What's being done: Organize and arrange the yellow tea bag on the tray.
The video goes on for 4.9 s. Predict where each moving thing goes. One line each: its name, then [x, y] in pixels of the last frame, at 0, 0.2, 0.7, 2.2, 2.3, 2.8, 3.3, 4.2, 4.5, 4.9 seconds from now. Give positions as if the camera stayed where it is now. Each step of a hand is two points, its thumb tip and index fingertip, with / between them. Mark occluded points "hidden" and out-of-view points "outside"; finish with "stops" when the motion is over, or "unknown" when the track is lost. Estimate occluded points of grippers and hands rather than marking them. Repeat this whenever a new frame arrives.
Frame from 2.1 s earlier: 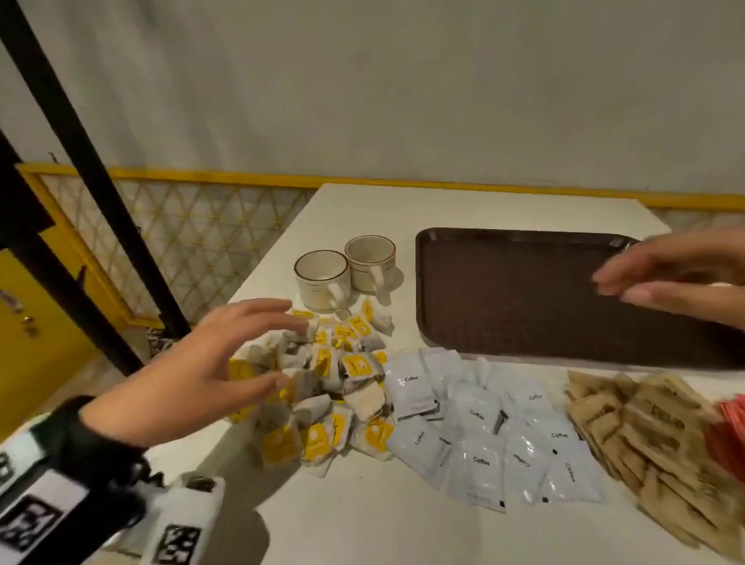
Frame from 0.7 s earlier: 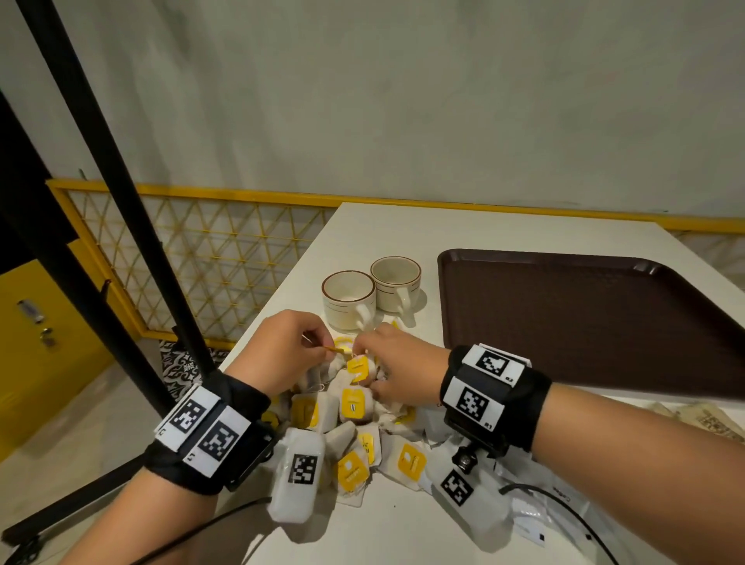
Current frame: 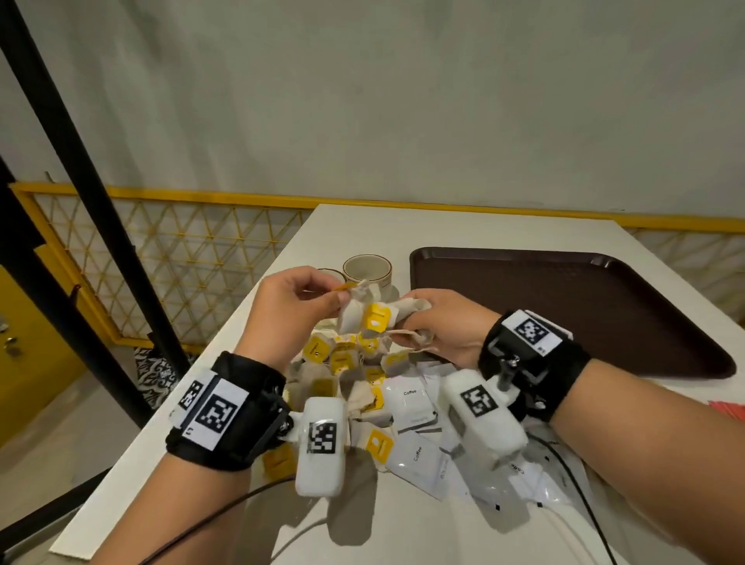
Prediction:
small stack of yellow-tagged tea bags: [356, 291] [403, 278] [505, 318] [479, 322] [478, 324] [493, 317] [491, 319] [487, 321] [507, 342] [504, 351]
yellow-tagged white tea bags: [382, 318] [416, 312] [518, 338] [510, 346] [510, 347] [505, 353] [501, 357] [542, 339] [538, 348] [529, 348]
left hand: [345, 295]/[345, 292] [394, 285]/[392, 281] [496, 322]/[509, 310] [473, 325]/[483, 298] [471, 328]/[476, 300] [483, 318]/[490, 300] [484, 326]/[487, 305] [472, 321]/[485, 322] [521, 354]/[531, 330] [532, 365]/[529, 360]
right hand: [403, 331]/[391, 319] [423, 322]/[401, 302] [513, 298]/[489, 301] [494, 371]/[475, 327] [490, 373]/[476, 328] [498, 383]/[482, 314] [508, 395]/[470, 313] [540, 320]/[515, 325] [533, 330]/[508, 332] [519, 337]/[492, 332]

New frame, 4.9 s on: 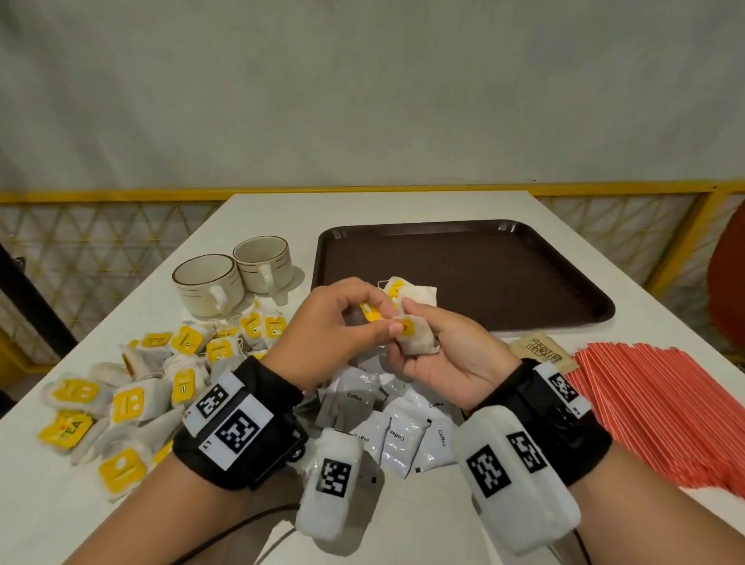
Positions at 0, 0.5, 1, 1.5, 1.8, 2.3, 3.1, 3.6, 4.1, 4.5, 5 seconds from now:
small stack of yellow-tagged tea bags: [371, 312] [352, 304] [368, 293] [398, 311] [401, 309] [373, 302] [371, 304] [377, 300] [392, 318] [372, 294] [378, 287]
yellow-tagged white tea bags: [412, 310] [448, 299] [449, 301] [444, 296] [444, 297] [434, 315] [417, 309] [385, 328] [413, 374] [413, 374] [396, 400]
left hand: [402, 323]/[397, 318] [379, 305]/[377, 307] [364, 293]/[375, 261] [385, 301]/[391, 298] [390, 297]/[392, 297] [373, 293]/[345, 289] [361, 297]/[356, 285] [373, 302]/[374, 296] [388, 312]/[384, 301] [363, 289]/[360, 280] [371, 280]/[363, 268]
right hand: [396, 298]/[380, 298] [409, 301]/[404, 280] [411, 304]/[411, 290] [402, 302]/[405, 292] [404, 296]/[408, 287] [425, 286]/[411, 285] [419, 287]/[419, 272] [396, 326]/[394, 301] [399, 313]/[402, 290] [380, 374]/[366, 324] [396, 389]/[381, 376]

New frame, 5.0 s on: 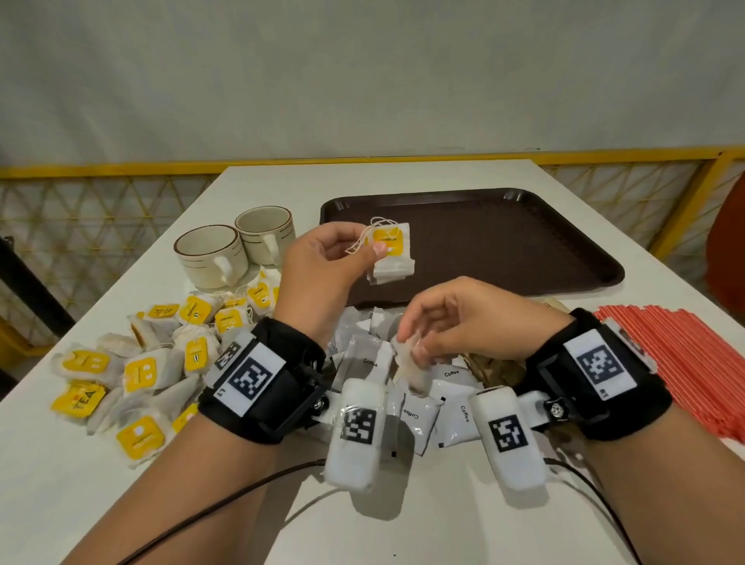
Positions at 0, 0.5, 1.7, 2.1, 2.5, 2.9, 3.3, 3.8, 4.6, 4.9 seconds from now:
small stack of yellow-tagged tea bags: [391, 250] [386, 268] [380, 270] [375, 267] [373, 266] [376, 270] [378, 272] [381, 275] [348, 182] [355, 196]
yellow-tagged white tea bags: [412, 363] [428, 306] [432, 316] [430, 292] [424, 371] [419, 378] [426, 371] [430, 320] [391, 194] [383, 210]
left hand: [384, 243]/[376, 231] [377, 259]/[376, 247] [374, 263]/[364, 243] [370, 260]/[360, 240] [368, 257]/[359, 239] [372, 263]/[362, 243] [374, 265]/[364, 245] [378, 268]/[371, 252] [348, 176]/[337, 166] [346, 199]/[350, 184]
right hand: [412, 353]/[397, 340] [419, 311]/[408, 242] [440, 333]/[426, 309] [434, 304]/[429, 296] [465, 315]/[432, 331] [402, 377]/[396, 348] [421, 390]/[401, 348] [432, 303]/[422, 285] [400, 173]/[395, 160] [396, 200]/[387, 189]

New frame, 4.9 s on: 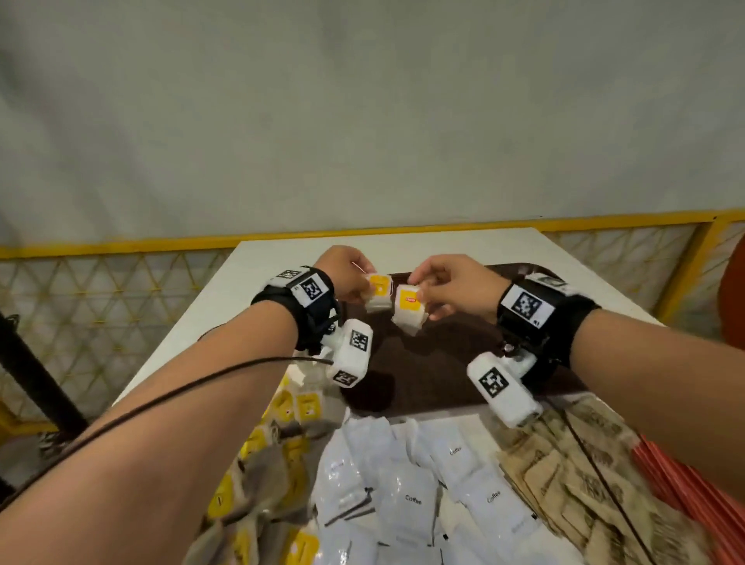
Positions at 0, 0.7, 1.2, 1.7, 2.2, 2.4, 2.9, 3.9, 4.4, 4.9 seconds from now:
small stack of yellow-tagged tea bags: [378, 291] [368, 293] [357, 280] hidden hidden hidden [362, 284] stops
yellow-tagged white tea bags: [409, 308] [418, 296] [368, 294] [369, 291] [366, 300] [369, 306] [391, 301] [371, 313] [366, 305] [367, 304]
left hand: [368, 292]/[373, 279] [360, 294]/[366, 285] [348, 280]/[354, 273] [364, 298]/[362, 283] [355, 302]/[354, 293] [355, 304]/[357, 296] [359, 310]/[361, 302] [355, 311]/[357, 306] [352, 302]/[349, 299] [346, 276]/[348, 275]
right hand: [420, 296]/[411, 287] [418, 284]/[410, 280] [377, 292]/[372, 284] [380, 286]/[375, 277] [378, 309]/[357, 290] [373, 310]/[364, 298] [386, 293]/[390, 288] [386, 303]/[370, 299] [379, 310]/[376, 294] [377, 299]/[375, 293]

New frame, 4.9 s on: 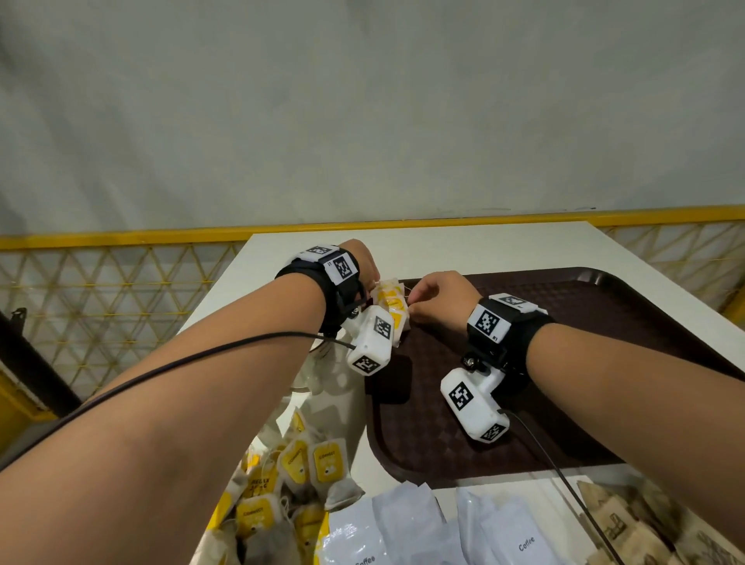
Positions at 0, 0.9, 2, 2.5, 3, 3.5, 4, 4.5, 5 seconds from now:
left hand: [372, 282]/[374, 279] [374, 284]/[375, 282] [366, 278]/[377, 278] [372, 280]/[375, 279] [371, 283]/[373, 281] [388, 313]/[395, 307] [386, 329]/[391, 316] [386, 340]/[373, 311] [377, 314]/[377, 311]
right hand: [409, 311]/[407, 303] [406, 317]/[387, 302] [402, 321]/[386, 309] [399, 312]/[389, 301] [409, 318]/[391, 300] [427, 311]/[407, 305] [425, 330]/[410, 311] [413, 334]/[395, 324] [417, 326]/[399, 313]

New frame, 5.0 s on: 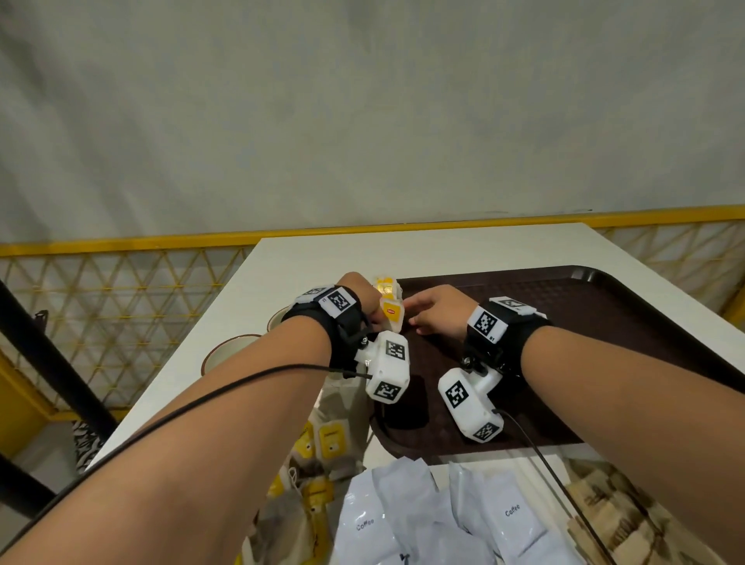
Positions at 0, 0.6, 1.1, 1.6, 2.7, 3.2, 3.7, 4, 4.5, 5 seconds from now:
left hand: [379, 310]/[379, 307] [378, 295]/[376, 296] [376, 295]/[374, 300] [373, 295]/[370, 295] [372, 301]/[370, 297] [372, 293]/[371, 293] [367, 299]/[362, 301] [364, 286]/[362, 290] [365, 282]/[366, 288] [375, 302]/[368, 305]
right hand: [417, 320]/[399, 309] [416, 313]/[400, 297] [406, 311]/[389, 299] [403, 310]/[390, 285] [396, 311]/[392, 287] [391, 320]/[394, 315] [398, 311]/[388, 300] [390, 310]/[379, 297] [392, 314]/[383, 289] [405, 324]/[401, 321]

